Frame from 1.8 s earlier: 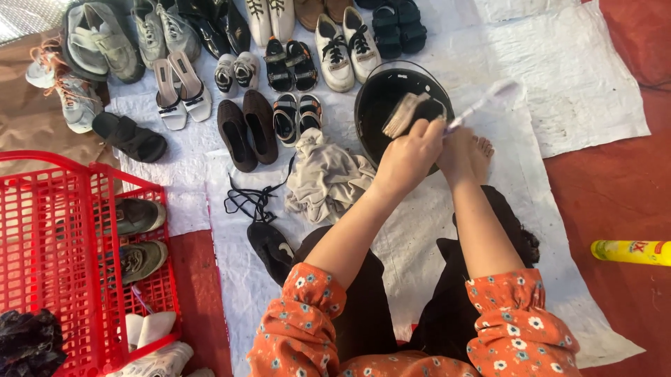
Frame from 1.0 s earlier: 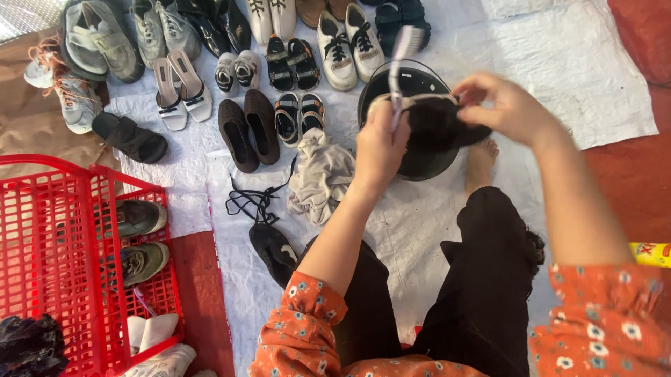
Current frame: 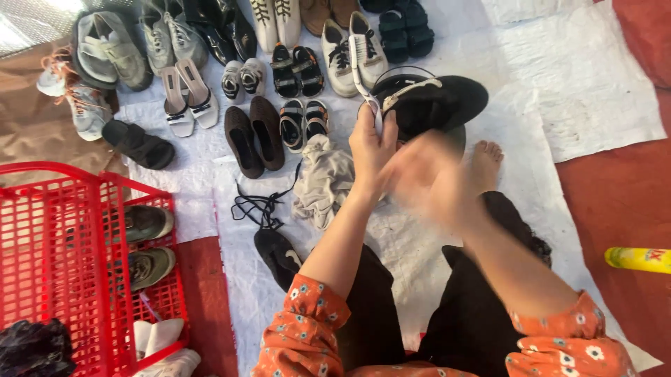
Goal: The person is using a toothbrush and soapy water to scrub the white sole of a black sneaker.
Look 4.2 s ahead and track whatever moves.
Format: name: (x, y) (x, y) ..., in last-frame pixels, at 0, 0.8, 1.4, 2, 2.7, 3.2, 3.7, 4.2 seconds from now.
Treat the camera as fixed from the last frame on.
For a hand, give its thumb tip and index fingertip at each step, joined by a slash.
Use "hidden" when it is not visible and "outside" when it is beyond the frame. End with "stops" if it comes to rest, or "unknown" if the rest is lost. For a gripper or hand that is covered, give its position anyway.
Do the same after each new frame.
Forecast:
black sneaker with white sole and swoosh: (430, 103) (420, 99) (450, 95) (479, 119) (479, 108) (462, 103) (465, 103) (487, 105)
white and purple toothbrush: (360, 79) (389, 79) (484, 143) (400, 138) (414, 113) (449, 122) (451, 117) (442, 121)
left hand: (389, 113)/(387, 122) (399, 113)/(394, 125) (450, 143)/(444, 142) (386, 146)/(383, 144) (401, 129)/(394, 133) (433, 138)/(422, 153) (435, 137)/(425, 153) (425, 138)/(413, 149)
right hand: (414, 133)/(418, 136) (447, 113)/(448, 101) (440, 138)/(445, 133) (515, 138)/(500, 121) (504, 98)/(495, 99) (481, 104)/(472, 102) (468, 100)/(460, 102) (518, 89)/(513, 89)

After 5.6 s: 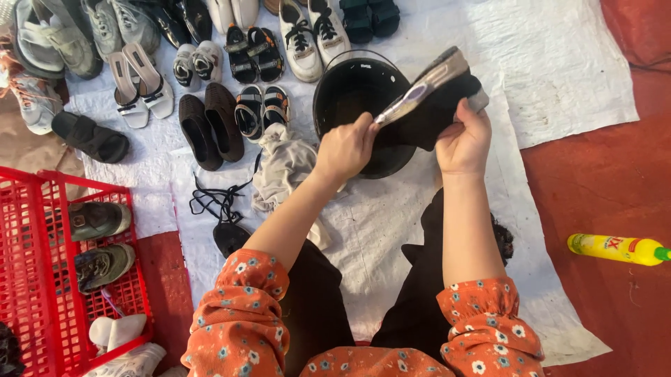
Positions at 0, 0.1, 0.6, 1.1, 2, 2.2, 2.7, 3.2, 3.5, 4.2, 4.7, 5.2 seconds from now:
black sneaker with white sole and swoosh: (435, 103) (425, 104) (414, 104) (414, 99) (432, 96) (425, 100) (431, 113) (428, 109) (429, 109) (426, 115) stops
white and purple toothbrush: (396, 107) (397, 102) (393, 94) (384, 99) (393, 101) (391, 101) (358, 127) (364, 120) (374, 92) (398, 112) (400, 110) (411, 114)
left hand: (373, 123)/(367, 132) (374, 122)/(368, 130) (370, 117)/(365, 127) (365, 121)/(357, 127) (373, 124)/(367, 130) (372, 123)/(366, 128) (344, 136)/(338, 141) (346, 130)/(343, 133) (363, 116)/(370, 129) (381, 132)/(375, 142) (383, 129)/(376, 139) (390, 132)/(382, 135)
right hand: (448, 87)/(459, 97) (437, 93)/(447, 97) (426, 96)/(434, 96) (437, 96)/(438, 96) (459, 95)/(462, 83) (448, 98)/(452, 87) (473, 100)/(453, 87) (447, 100)/(440, 87) (430, 90)/(433, 89) (427, 92)/(432, 92) (431, 103)/(434, 99) (432, 108)/(434, 102)

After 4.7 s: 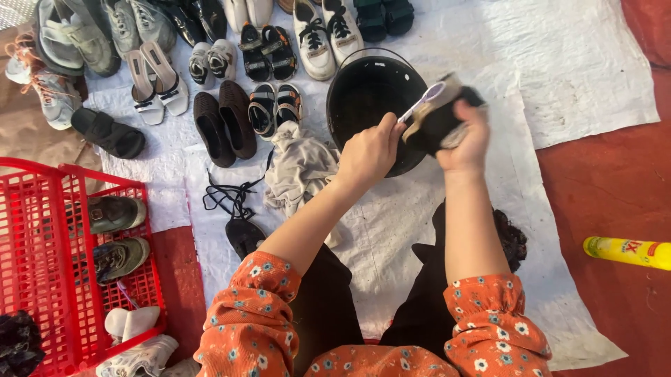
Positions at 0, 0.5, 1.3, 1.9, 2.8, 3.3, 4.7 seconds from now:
black sneaker with white sole and swoosh: (443, 113) (443, 116) (448, 112) (432, 114) (473, 87) (440, 84) (442, 103)
white and purple toothbrush: (417, 106) (428, 110) (416, 104) (409, 97) (358, 80) (353, 77) (413, 133)
left hand: (399, 124)/(392, 135) (406, 128)/(398, 131) (396, 123)/(389, 131) (393, 119)/(386, 126) (372, 100)/(372, 116) (385, 111)/(378, 87) (390, 132)/(385, 134)
right hand: (449, 98)/(451, 95) (449, 103)/(452, 98) (441, 91)/(449, 92) (439, 88)/(442, 89) (407, 111)/(446, 118) (460, 96)/(431, 79) (470, 90)/(449, 81)

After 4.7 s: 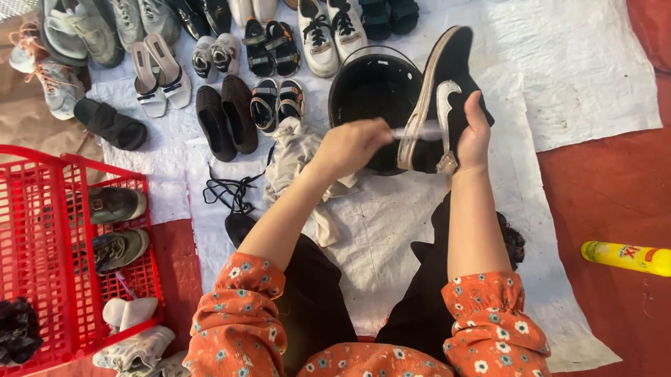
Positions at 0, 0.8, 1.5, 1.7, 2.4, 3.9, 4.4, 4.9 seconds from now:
black sneaker with white sole and swoosh: (442, 103) (424, 98) (431, 103) (424, 99) (426, 90) (435, 90) (448, 88) (447, 85)
white and purple toothbrush: (413, 133) (409, 101) (422, 118) (420, 102) (372, 110) (424, 129) (439, 132) (439, 132)
left hand: (390, 131)/(385, 133) (391, 116)/(378, 117) (400, 123)/(385, 122) (395, 117)/(382, 119) (352, 123)/(351, 123) (395, 139)/(389, 140) (408, 145)/(403, 144) (410, 145)/(403, 146)
right hand: (471, 90)/(450, 81) (503, 106)/(458, 88) (481, 79)/(446, 93) (469, 99)/(445, 115) (467, 107)/(414, 98) (508, 106)/(448, 81) (527, 111)/(457, 70) (522, 113)/(458, 71)

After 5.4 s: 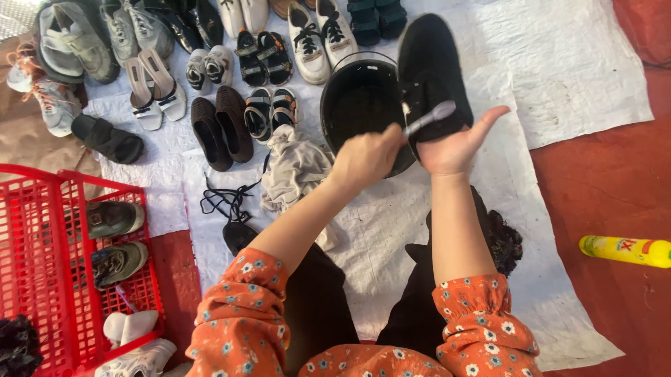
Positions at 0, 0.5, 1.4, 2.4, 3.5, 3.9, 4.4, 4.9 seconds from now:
black sneaker with white sole and swoosh: (433, 82) (438, 71) (463, 93) (412, 95) (418, 93) (443, 90) (445, 95) (439, 103)
white and purple toothbrush: (425, 120) (412, 95) hidden (433, 126) (401, 94) (406, 116) (398, 119) (401, 118)
left hand: (396, 141)/(391, 141) (399, 125)/(391, 131) (353, 140)/(346, 140) (407, 148)/(400, 148) (382, 116)/(373, 118) (384, 129)/(377, 131) stops
right hand: (504, 108)/(443, 71) (483, 114)/(440, 76) (440, 114)/(441, 106) (495, 102)/(429, 75) (506, 107)/(437, 74) (528, 110)/(465, 71) (527, 119)/(460, 76) (526, 121)/(451, 81)

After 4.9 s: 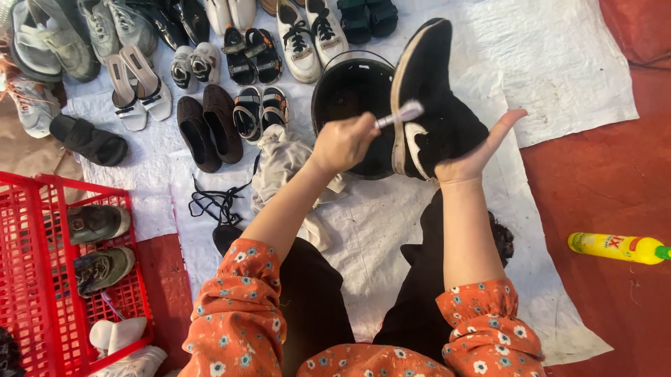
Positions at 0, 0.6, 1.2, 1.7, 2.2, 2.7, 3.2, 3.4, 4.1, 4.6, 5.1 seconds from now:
black sneaker with white sole and swoosh: (433, 103) (457, 98) (459, 96) (428, 99) (419, 96) (419, 96) (403, 104) (409, 102) (429, 97) (404, 112) (393, 116)
white and purple toothbrush: (394, 117) (383, 121) (374, 133) (412, 105) (407, 113) (403, 104) (359, 66) (363, 61) (360, 90) (393, 98) (381, 98)
left hand: (375, 128)/(367, 129) (363, 129)/(356, 128) (355, 138)/(354, 141) (390, 118)/(385, 116) (387, 122)/(378, 116) (384, 116)/(376, 112) (372, 95)/(367, 115) (365, 84)/(370, 100) (351, 107)/(345, 112) (378, 119)/(370, 127) (366, 116)/(363, 129)
right hand: (519, 122)/(445, 81) (541, 123)/(475, 71) (542, 124)/(479, 73) (507, 121)/(452, 79) (499, 119)/(439, 77) (497, 116)/(432, 76) (398, 136)/(440, 122) (397, 109)/(421, 114) (405, 116)/(420, 114) (403, 131)/(419, 136) (396, 145)/(411, 142)

